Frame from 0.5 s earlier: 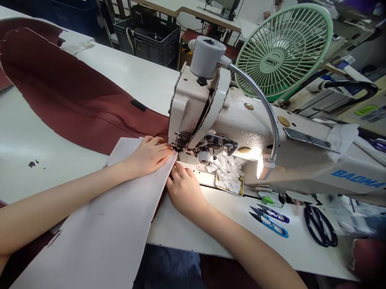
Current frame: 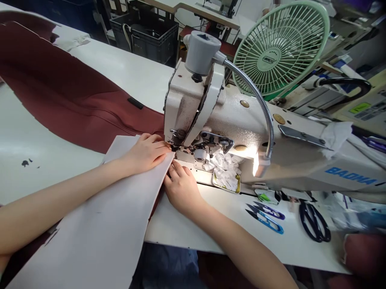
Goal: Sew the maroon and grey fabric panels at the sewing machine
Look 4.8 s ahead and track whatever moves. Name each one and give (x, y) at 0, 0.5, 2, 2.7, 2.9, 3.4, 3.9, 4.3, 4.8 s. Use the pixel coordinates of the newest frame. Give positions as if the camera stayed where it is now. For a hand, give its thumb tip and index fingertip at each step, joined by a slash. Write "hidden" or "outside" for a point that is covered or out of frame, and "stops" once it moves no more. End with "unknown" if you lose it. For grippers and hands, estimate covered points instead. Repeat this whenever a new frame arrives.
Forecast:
grey fabric panel layered on maroon panel: (109, 217) (106, 216) (124, 198) (132, 174) (133, 171) (131, 172) (129, 169) (133, 169) (132, 169)
small white and green label: (264, 196) (264, 196) (264, 196) (264, 196) (264, 196) (263, 199) (166, 158) (170, 157) (169, 159)
left hand: (165, 152)/(168, 153) (164, 154)/(169, 153) (153, 192)/(166, 182) (159, 171)/(171, 166) (158, 172)/(171, 164) (160, 172)/(170, 166) (160, 170)/(171, 154) (159, 170)/(171, 162) (158, 169)/(170, 162)
right hand: (166, 180)/(164, 173) (162, 190)/(160, 184) (149, 238)/(150, 236) (164, 208)/(159, 202) (236, 208)/(230, 198) (273, 205)/(269, 202) (173, 166)/(174, 169) (169, 176)/(169, 165) (169, 175)/(167, 165)

